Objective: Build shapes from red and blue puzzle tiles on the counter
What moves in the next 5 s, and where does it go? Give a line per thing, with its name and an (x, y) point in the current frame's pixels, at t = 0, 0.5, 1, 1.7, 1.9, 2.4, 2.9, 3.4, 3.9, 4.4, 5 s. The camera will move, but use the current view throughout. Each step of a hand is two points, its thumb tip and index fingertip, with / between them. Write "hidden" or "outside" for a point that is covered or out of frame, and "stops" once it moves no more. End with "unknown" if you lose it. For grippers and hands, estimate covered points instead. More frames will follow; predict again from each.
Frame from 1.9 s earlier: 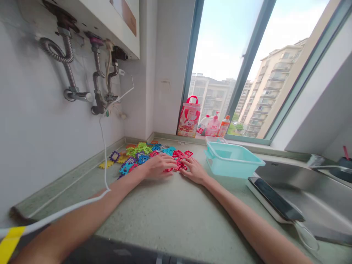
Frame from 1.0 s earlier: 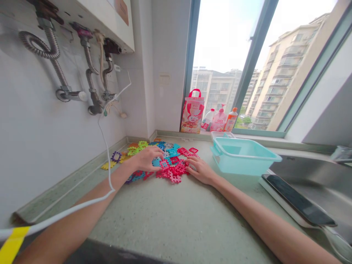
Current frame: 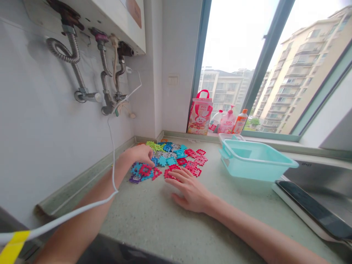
pink square window tile: (145, 170) (151, 173) (174, 191) (178, 190) (181, 190) (186, 189) (174, 196) stops
pink triangle tile: (157, 174) (157, 174) (161, 173) (167, 175) (169, 176) (167, 173) (168, 174) (165, 181) (175, 199) (181, 202) (184, 197)
left hand: (153, 167)/(150, 161) (154, 172)/(149, 170) (156, 177)/(157, 173) (168, 189)/(167, 178) (165, 191)/(167, 178) (161, 182)/(163, 175) (163, 180)/(165, 175) (168, 182)/(169, 177) (181, 204)/(183, 193) (188, 206)/(190, 198) (190, 201)/(191, 186)
right hand: (172, 197)/(163, 183) (178, 189)/(169, 176) (178, 193)/(171, 189) (177, 199)/(167, 187) (178, 198)/(170, 188) (178, 192)/(171, 179) (194, 153)/(190, 150) (187, 154)/(185, 152) (187, 155)/(185, 153) (188, 159)/(187, 157) (192, 144)/(188, 138)

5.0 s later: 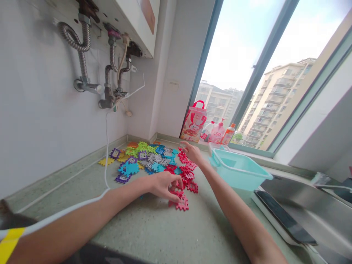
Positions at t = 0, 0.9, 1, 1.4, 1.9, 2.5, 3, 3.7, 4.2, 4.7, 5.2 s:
pink square window tile: (182, 203) (188, 202) (189, 203) (189, 203) (188, 203) (188, 208) (188, 208) (188, 208) (188, 208) (188, 208) hidden
pink triangle tile: hidden (193, 208) (194, 210) (195, 206) (195, 207) (200, 214) stops
red square tile: (193, 187) (193, 187) (193, 187) (193, 187) (193, 187) (207, 196) (206, 196) (194, 189) (197, 189) (196, 205) (192, 207)
red square tile: hidden hidden hidden hidden hidden (179, 182) (179, 183) (177, 178) (172, 177) stops
left hand: (178, 204)/(181, 189) (177, 206)/(177, 196) (177, 206)/(178, 196) (181, 209)/(183, 203) (180, 210)/(182, 200) (181, 191)/(185, 183) (180, 189)/(179, 186) (184, 180)/(185, 180) (171, 178)/(172, 175) (170, 180)/(170, 175) (172, 181)/(170, 176)
right hand: (184, 148)/(181, 142) (195, 210)/(192, 205) (195, 211)/(192, 206) (196, 208)/(193, 204) (198, 210)/(194, 206) (202, 194)/(194, 187) (201, 195)/(203, 192) (194, 190)/(194, 186) (196, 193)/(198, 189) (199, 211)/(199, 204) (198, 192)/(195, 182)

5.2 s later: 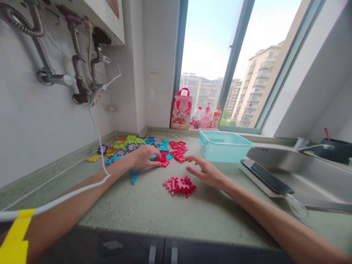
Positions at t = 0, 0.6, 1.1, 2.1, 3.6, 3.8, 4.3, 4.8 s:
red square tile: (180, 158) (188, 162) (183, 181) (179, 181) (178, 183) (178, 183) hidden hidden
red square tile: hidden hidden hidden (181, 161) (191, 160) (184, 167) (177, 181) hidden
red square tile: (163, 160) (172, 164) (167, 163) (166, 163) (161, 162) (162, 161) (171, 163) (176, 179)
left hand: (162, 165)/(160, 162) (169, 169)/(170, 167) (167, 169)/(165, 166) (167, 168)/(163, 165) (164, 168)/(166, 158) (164, 169)/(165, 161) (172, 170)/(173, 161) (176, 170)/(177, 163)
right hand: (185, 169)/(182, 162) (191, 165)/(191, 163) (188, 187)/(185, 181) (184, 189)/(181, 181) (192, 163)/(191, 160) (187, 172)/(185, 166) (188, 165)/(185, 167) (190, 161)/(186, 157)

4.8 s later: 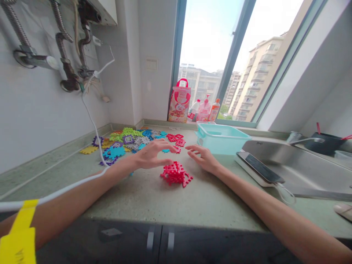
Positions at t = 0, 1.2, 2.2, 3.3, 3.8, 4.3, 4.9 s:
large stack of red tiles: (175, 175) (175, 175) (173, 171) (178, 167) (219, 101) hidden hidden
left hand: (174, 162)/(175, 155) (164, 144)/(163, 145) (161, 144)/(161, 146) (160, 146)/(160, 148) (160, 146)/(159, 148) (160, 148)/(159, 147) (161, 149)/(160, 147)
right hand: (187, 153)/(183, 150) (181, 162)/(177, 159) (174, 184)/(164, 156) (179, 176)/(169, 161) (209, 107)/(211, 96) unknown

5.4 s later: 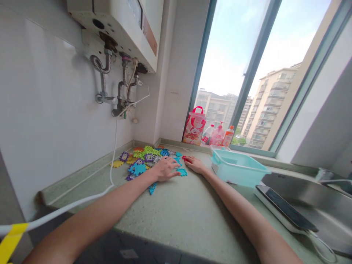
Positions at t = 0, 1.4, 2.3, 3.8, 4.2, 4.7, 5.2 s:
small stack of red tiles: (187, 159) (209, 198) (205, 196) (194, 190) (206, 178) (229, 159) hidden
left hand: (181, 174)/(180, 168) (201, 210)/(207, 201) (193, 198)/(198, 192) (165, 151)/(163, 151) (166, 153)/(162, 152) (167, 155)/(163, 156) (163, 159)/(160, 161)
right hand: (185, 162)/(183, 158) (206, 184)/(200, 181) (204, 195)/(206, 189) (193, 196)/(190, 188) (207, 183)/(200, 175) (234, 153)/(233, 160) (218, 169)/(220, 176)

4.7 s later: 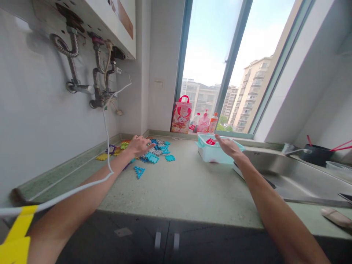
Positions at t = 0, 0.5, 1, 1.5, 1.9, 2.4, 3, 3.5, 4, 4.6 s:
light blue square tile: (152, 158) (152, 158) (153, 157) (159, 161) (165, 163) (166, 164) (169, 165) hidden hidden hidden
light blue square tile: (130, 158) (130, 158) (130, 158) (130, 158) (130, 158) (130, 158) (123, 160) (148, 140) (173, 173) (174, 166)
blue triangle tile: (139, 172) (139, 172) (139, 172) (139, 172) (139, 172) (139, 172) (139, 172) (143, 175) (187, 167) (184, 162)
left hand: (154, 144)/(150, 145) (150, 148)/(148, 150) (153, 161)/(156, 152) (158, 164)/(161, 158) (145, 144)/(144, 143) (150, 159)/(151, 159) (129, 163)/(127, 155) (149, 144)/(150, 135) (174, 180)/(177, 172) (174, 172)/(175, 165)
right hand: (215, 135)/(215, 143) (200, 151)/(202, 157) (182, 153)/(180, 149) (180, 160)/(172, 157) (177, 162)/(170, 158) (168, 172)/(163, 162) (167, 171)/(163, 165) (154, 187)/(143, 178) (190, 170)/(189, 169) (188, 166)/(184, 162)

